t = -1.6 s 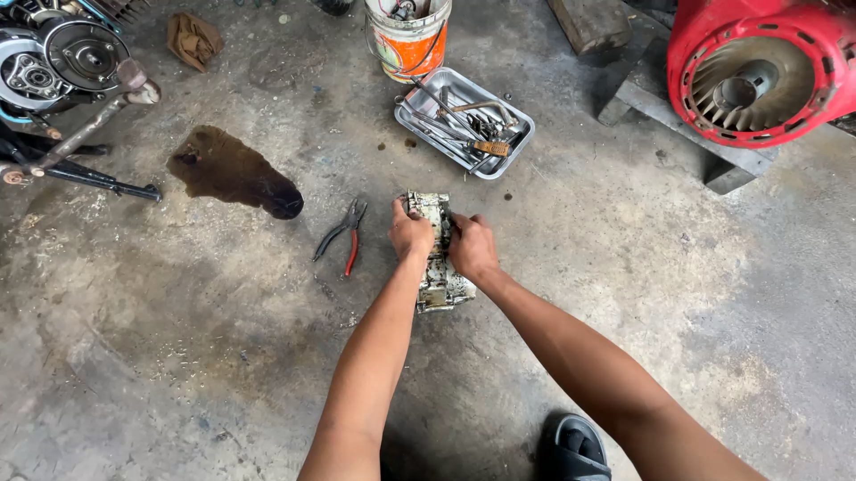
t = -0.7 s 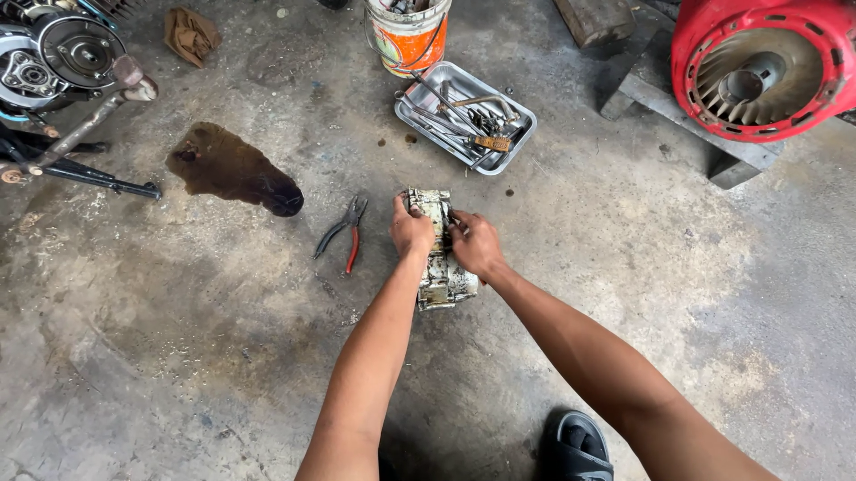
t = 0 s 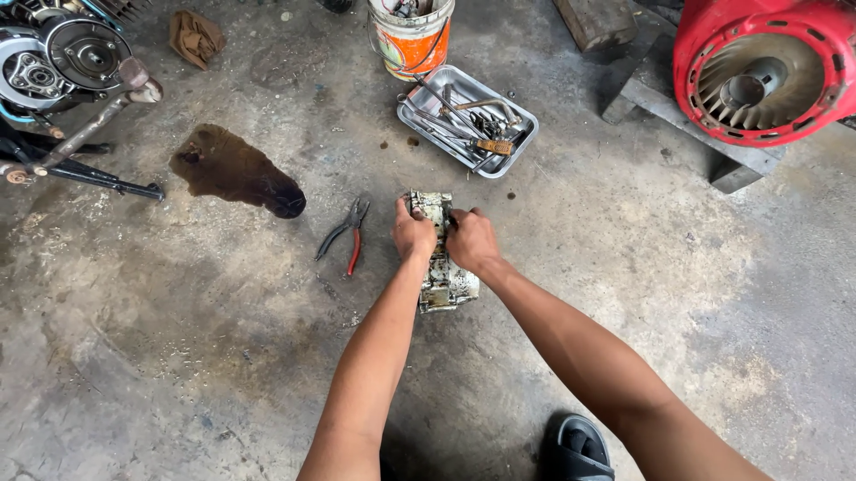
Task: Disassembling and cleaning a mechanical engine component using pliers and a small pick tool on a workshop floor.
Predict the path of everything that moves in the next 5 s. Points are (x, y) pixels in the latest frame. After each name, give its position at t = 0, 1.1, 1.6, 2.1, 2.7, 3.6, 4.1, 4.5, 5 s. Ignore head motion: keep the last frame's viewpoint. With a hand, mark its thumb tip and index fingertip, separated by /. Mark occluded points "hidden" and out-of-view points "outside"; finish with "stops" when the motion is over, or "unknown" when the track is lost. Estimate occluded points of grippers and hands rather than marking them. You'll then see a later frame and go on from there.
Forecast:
orange-handled utility knife: (463, 234) (469, 246) (506, 238) (506, 238) (497, 240) (483, 251) stops
left hand: (414, 210)/(404, 199) (413, 210)/(404, 200) (417, 212)/(415, 199) (418, 204)/(419, 193) (426, 214)/(422, 209) (418, 227)/(421, 201) stops
right hand: (448, 228)/(447, 217) (447, 228)/(446, 214) (494, 206)/(493, 215) (486, 216)/(487, 233) (481, 229)/(476, 223) (449, 238)/(446, 230) stops

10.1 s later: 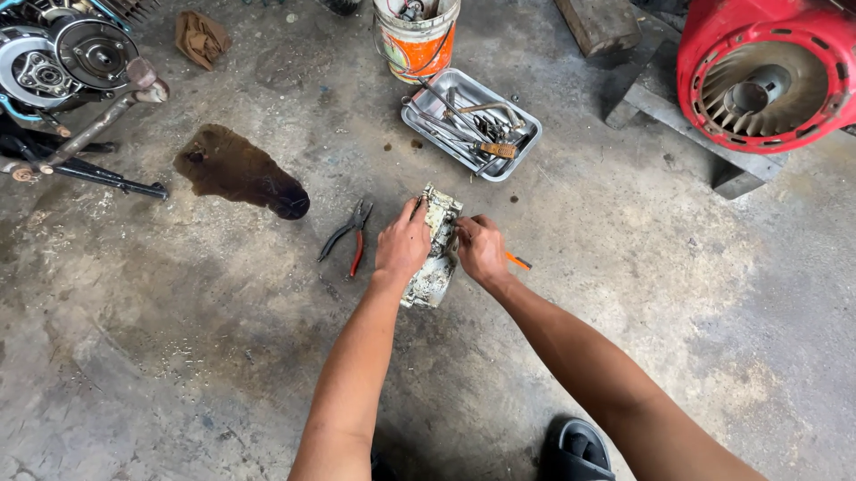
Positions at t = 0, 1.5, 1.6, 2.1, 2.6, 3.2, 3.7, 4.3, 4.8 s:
left hand: (422, 230)/(425, 203) (423, 228)/(426, 203) (422, 229)/(426, 202) (422, 228)/(426, 204) (423, 227)/(426, 205) (442, 239)/(426, 202) stops
right hand: (458, 229)/(454, 225) (457, 225)/(455, 222) (462, 221)/(460, 217) (455, 226)/(451, 222) (455, 227)/(450, 223) (470, 211)/(468, 207) stops

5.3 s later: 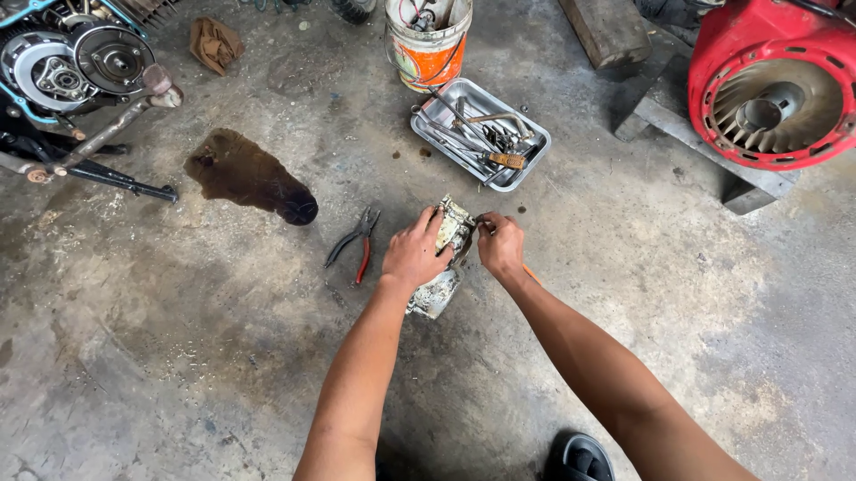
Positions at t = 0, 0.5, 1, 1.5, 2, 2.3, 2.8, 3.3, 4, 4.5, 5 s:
orange-handled utility knife: (508, 251) (500, 246) (501, 243) (498, 245) (499, 244) (501, 244) (494, 241) (499, 244) (499, 243) (501, 248) (509, 251)

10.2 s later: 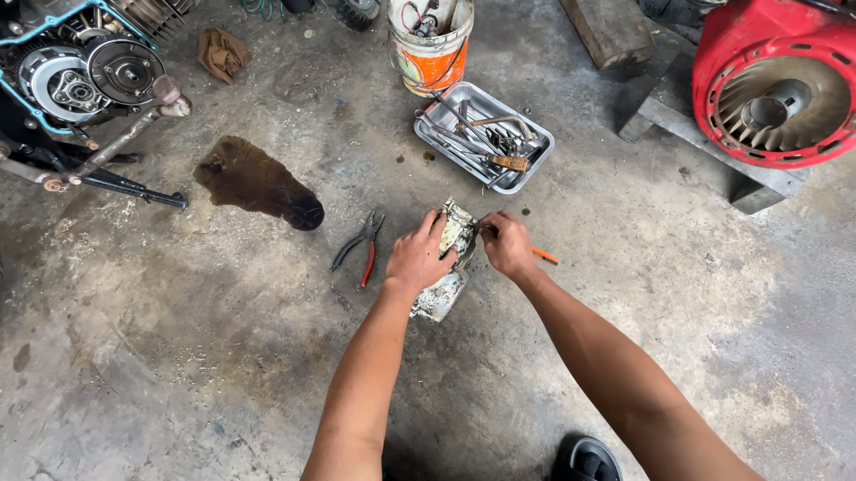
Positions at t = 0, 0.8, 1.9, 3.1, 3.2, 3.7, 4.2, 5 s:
orange-handled utility knife: (518, 243) (515, 241) (516, 240) (522, 226) (523, 226) (515, 250) (521, 240) (521, 240)

